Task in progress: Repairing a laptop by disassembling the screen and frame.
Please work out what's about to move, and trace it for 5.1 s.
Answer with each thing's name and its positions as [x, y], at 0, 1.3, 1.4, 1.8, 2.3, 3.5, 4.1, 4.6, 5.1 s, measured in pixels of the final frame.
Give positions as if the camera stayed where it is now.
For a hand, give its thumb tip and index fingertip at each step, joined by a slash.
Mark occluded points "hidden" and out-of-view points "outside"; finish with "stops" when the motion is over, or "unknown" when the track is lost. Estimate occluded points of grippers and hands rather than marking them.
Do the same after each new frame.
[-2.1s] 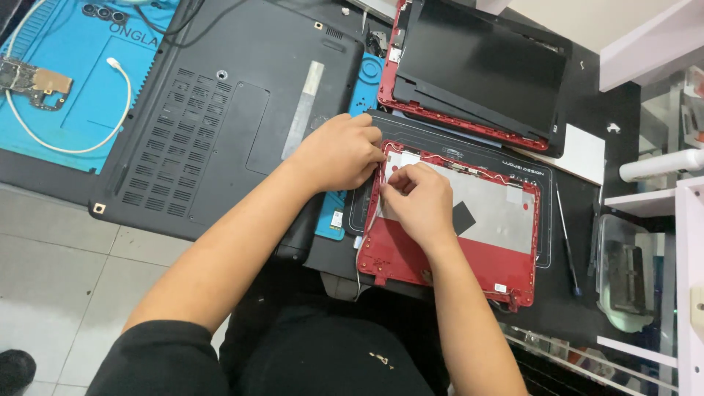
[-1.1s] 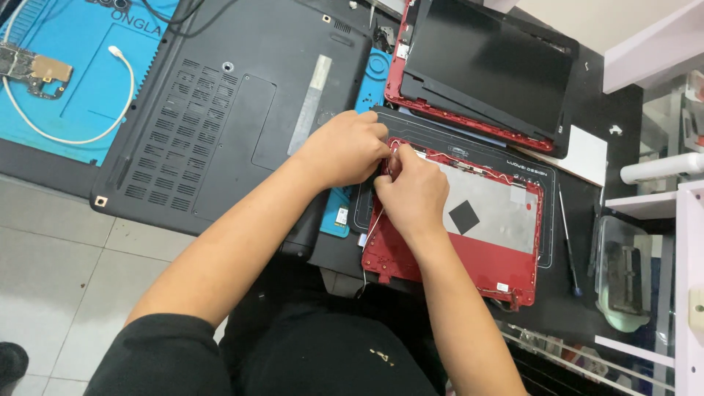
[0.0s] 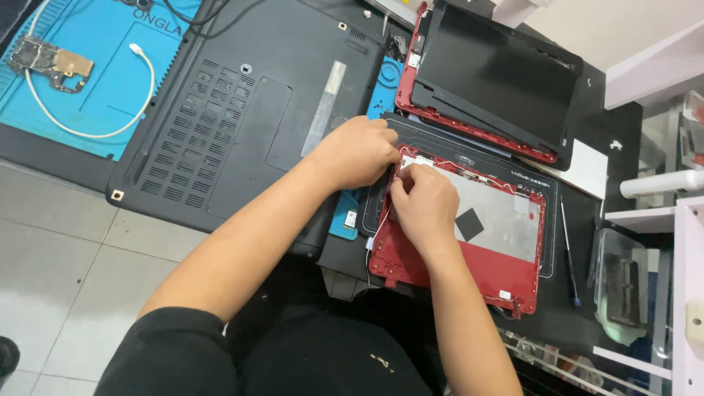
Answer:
thin white antenna cable: [386, 216] [390, 211] [390, 211] [391, 219] [396, 219] [396, 216] [395, 200] [393, 209] [392, 211]
left hand: [383, 166]/[385, 166] [388, 167]/[384, 166] [387, 165]/[387, 163] [391, 165]/[392, 166] [396, 173]/[395, 164] [393, 166]/[387, 163] [393, 165]/[389, 162] [381, 170]/[391, 168] [389, 166]/[385, 165]
right hand: [396, 179]/[402, 180] [402, 178]/[406, 177] [402, 178]/[407, 179] [405, 176]/[410, 178] [408, 175]/[411, 177] [407, 171]/[407, 169] [406, 170]/[404, 164] [397, 181]/[396, 176] [393, 180]/[391, 176]

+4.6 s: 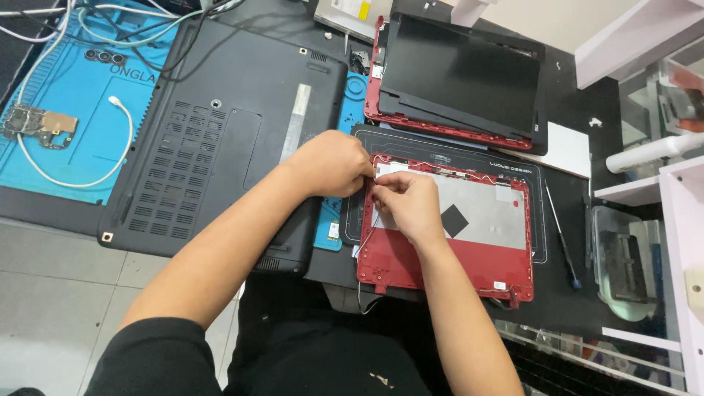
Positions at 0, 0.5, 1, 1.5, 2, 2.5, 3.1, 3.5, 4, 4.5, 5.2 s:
thin white antenna cable: [376, 217] [375, 219] [375, 215] [375, 220] [375, 222] [378, 220] [365, 190] stops
left hand: [357, 181]/[367, 178] [364, 176]/[361, 176] [352, 177]/[366, 176] [342, 193]/[369, 172] [343, 193]/[365, 171] [363, 198]/[353, 193] [373, 207]/[365, 205] [364, 213]/[361, 213] [367, 210]/[364, 208] [371, 212]/[364, 211] [373, 215]/[372, 202]
right hand: [377, 189]/[375, 185] [372, 189]/[370, 185] [376, 187]/[372, 184] [377, 187]/[375, 181] [377, 187]/[373, 181] [377, 189]/[374, 181] [370, 188]/[364, 184] [378, 182]/[370, 171] [377, 183]/[367, 174] stops

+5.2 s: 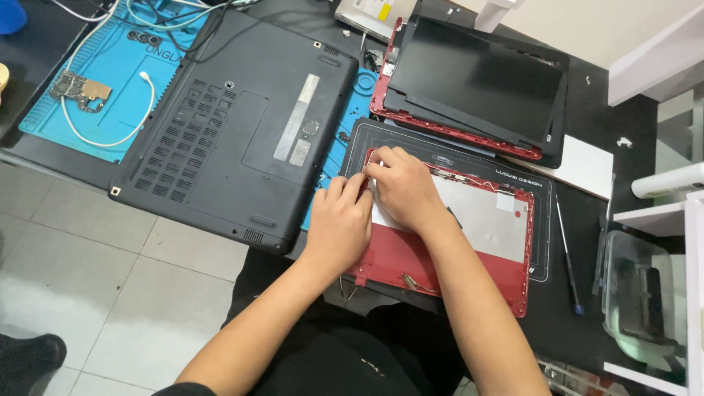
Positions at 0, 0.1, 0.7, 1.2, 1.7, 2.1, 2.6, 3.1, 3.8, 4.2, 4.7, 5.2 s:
left hand: [367, 205]/[367, 193] [364, 209]/[366, 191] [364, 213]/[366, 195] [360, 200]/[359, 191] [358, 200]/[355, 191] [357, 206]/[354, 200] [351, 202]/[352, 194] [355, 200]/[353, 185] [365, 204]/[363, 188] [372, 206]/[365, 202] [367, 209]/[357, 198] [365, 210]/[356, 190]

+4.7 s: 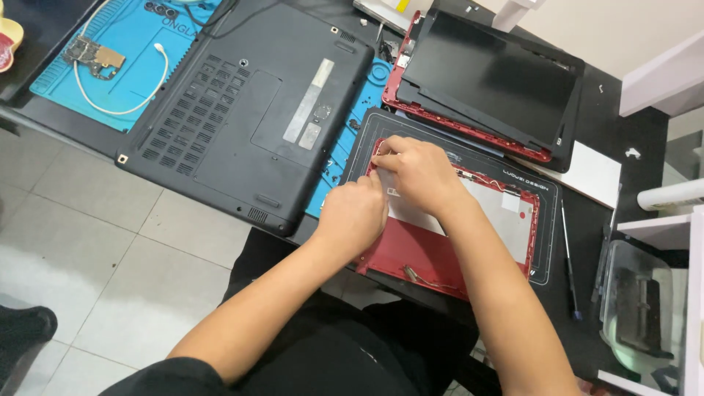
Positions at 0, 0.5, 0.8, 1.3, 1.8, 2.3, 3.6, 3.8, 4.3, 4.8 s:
thin white antenna cable: [373, 168] [375, 168] [375, 171] [377, 173] [374, 173] [372, 180] [372, 184] [373, 184] [371, 188] [368, 188]
left hand: [379, 196]/[370, 185] [377, 197]/[370, 176] [370, 191]/[369, 180] [367, 196]/[369, 178] [359, 198]/[360, 189] [359, 204]/[363, 185] [365, 213]/[368, 190] [366, 211]/[368, 193] [362, 210]/[365, 193] [361, 212]/[357, 208]
right hand: [389, 171]/[378, 164] [396, 172]/[378, 159] [392, 176]/[377, 161] [390, 176]/[381, 168] [388, 181]/[382, 171] [387, 185]/[374, 173] [386, 183]/[375, 176] [385, 186]/[376, 178] [390, 191]/[375, 180] [390, 190]/[375, 178]

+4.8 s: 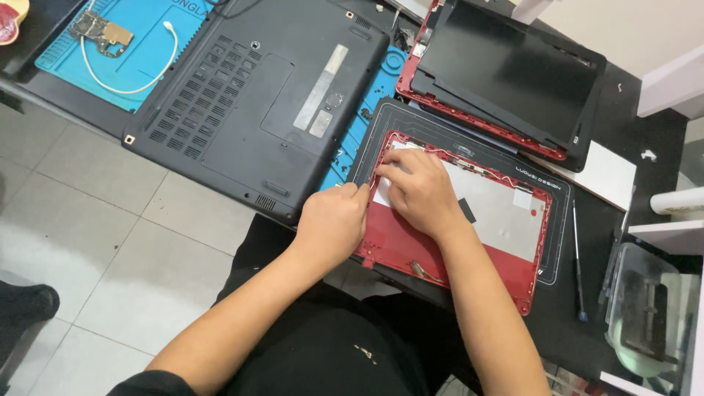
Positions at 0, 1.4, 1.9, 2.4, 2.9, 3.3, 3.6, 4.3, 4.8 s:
thin white antenna cable: [372, 181] [377, 185] [376, 186] [379, 185] [375, 187] [372, 193] [370, 198] [366, 194] [366, 200]
left hand: [364, 206]/[360, 202] [378, 207]/[375, 204] [382, 205]/[379, 203] [375, 215]/[378, 193] [371, 218]/[373, 195] [368, 219]/[370, 199] [363, 216]/[365, 202] [352, 214]/[350, 212] [354, 229]/[360, 208]
right hand: [394, 184]/[380, 171] [386, 182]/[378, 175] [387, 187]/[380, 178] [390, 180]/[383, 178] [393, 182]/[378, 174] [395, 199]/[377, 187] [397, 208]/[378, 192] [394, 208]/[376, 188] [392, 210]/[372, 187]

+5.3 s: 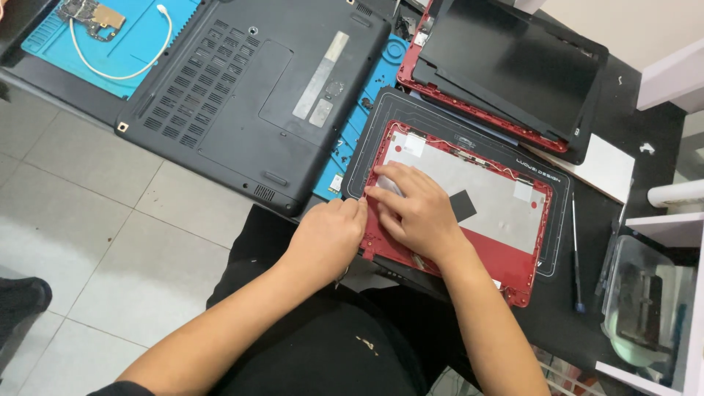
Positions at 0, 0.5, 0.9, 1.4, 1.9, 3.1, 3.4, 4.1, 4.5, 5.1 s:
thin white antenna cable: [364, 197] [365, 196] [363, 196] [360, 203] [357, 214] [355, 220] [355, 224] stops
left hand: [354, 229]/[360, 201] [353, 231]/[362, 203] [350, 223]/[359, 200] [350, 228]/[357, 205] [352, 231]/[347, 226] [346, 244]/[346, 239] [356, 249]/[348, 240] [346, 251]/[345, 264] [355, 243]/[353, 267] [348, 243]/[349, 264]
right hand: [383, 207]/[371, 191] [385, 204]/[375, 182] [384, 204]/[371, 182] [382, 208]/[368, 195] [383, 207]/[368, 195] [384, 208]/[367, 203] [385, 208]/[367, 203] [385, 210]/[368, 204] [364, 215]/[366, 207] [358, 213]/[364, 203]

